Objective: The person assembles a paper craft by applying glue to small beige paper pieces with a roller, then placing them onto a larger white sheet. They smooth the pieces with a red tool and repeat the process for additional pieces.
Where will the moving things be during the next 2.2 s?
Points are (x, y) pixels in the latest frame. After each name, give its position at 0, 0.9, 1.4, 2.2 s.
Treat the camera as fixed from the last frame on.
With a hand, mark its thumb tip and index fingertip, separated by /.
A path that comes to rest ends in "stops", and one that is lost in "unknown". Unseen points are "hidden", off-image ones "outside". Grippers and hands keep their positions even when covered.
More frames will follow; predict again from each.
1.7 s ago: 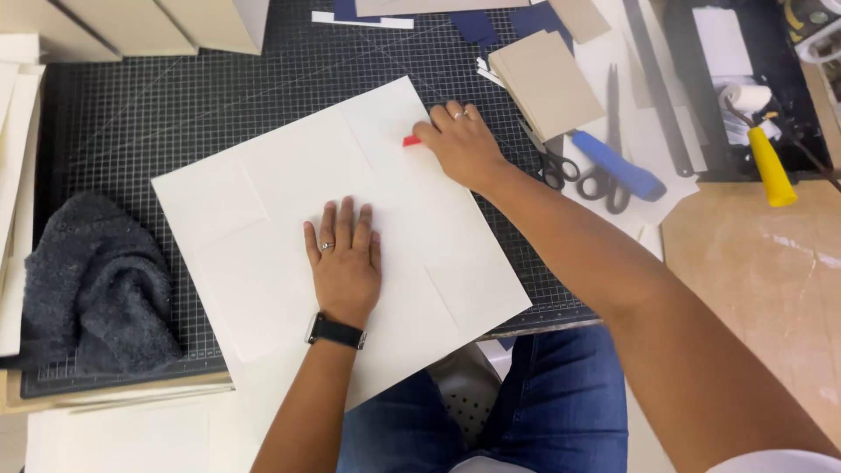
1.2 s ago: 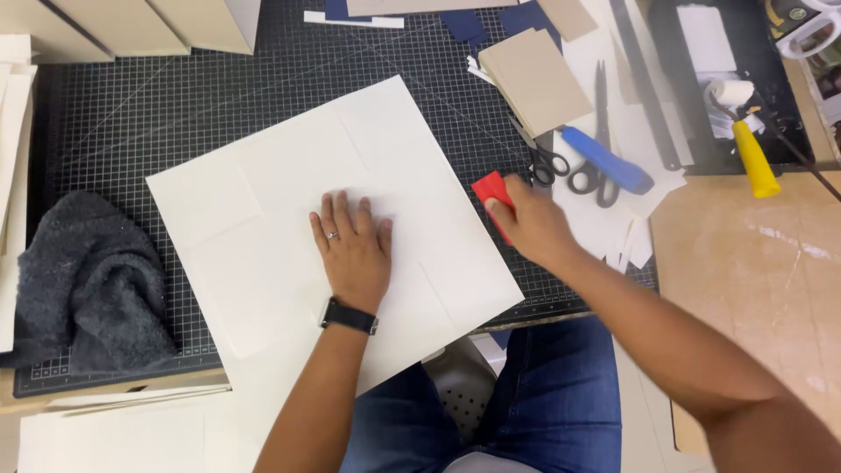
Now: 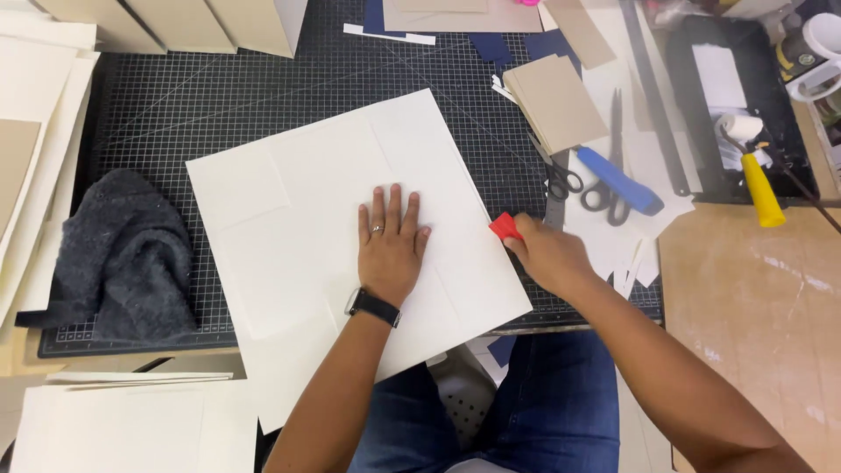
large white sheet: (352, 250) (359, 272) stops
red smoothing tool: (506, 229) (422, 175) (467, 256) (473, 251)
left hand: (429, 234)/(415, 200) (435, 252)/(427, 217) (431, 252)/(417, 217) (428, 270)/(423, 244)
right hand: (507, 243)/(519, 236) (433, 176)/(432, 168) (478, 251)/(476, 247) (482, 258)/(475, 241)

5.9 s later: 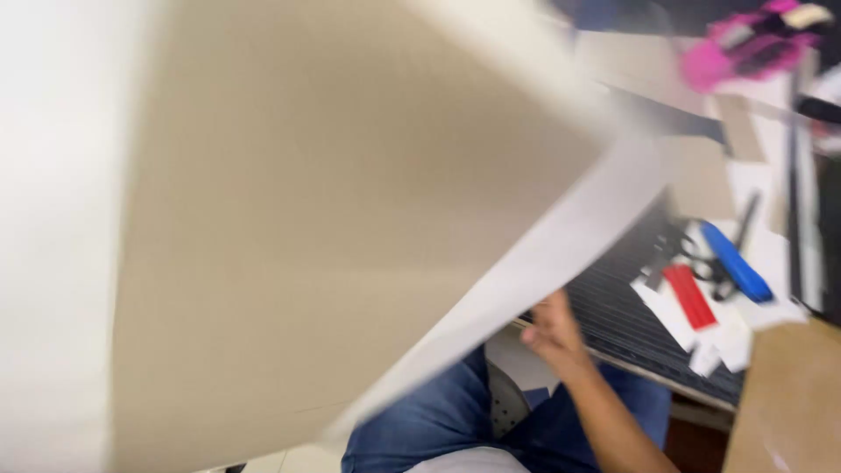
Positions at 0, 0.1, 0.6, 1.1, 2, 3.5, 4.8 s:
white sheet with beige strip: hidden (391, 179) (495, 226) (523, 202) stops
small beige card: (696, 177) (696, 177) (696, 177) (696, 177) (787, 169) outside outside
small beige card: hidden hidden hidden hidden (750, 156) (826, 437) (818, 438)
right hand: (534, 323)/(558, 267) (568, 320)/(576, 271) (617, 297)/(630, 270) (675, 201)/(743, 176) (729, 219)/(827, 184) outside outside

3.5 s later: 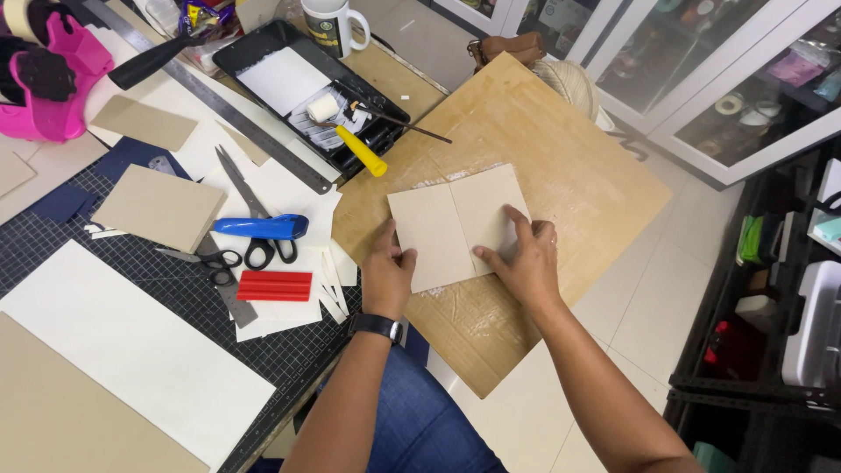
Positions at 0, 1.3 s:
yellow-handled glue roller: (352, 142) (342, 120)
left hand: (410, 250)/(390, 222) (358, 205)/(358, 167)
right hand: (476, 251)/(510, 207) (356, 133)/(351, 115)

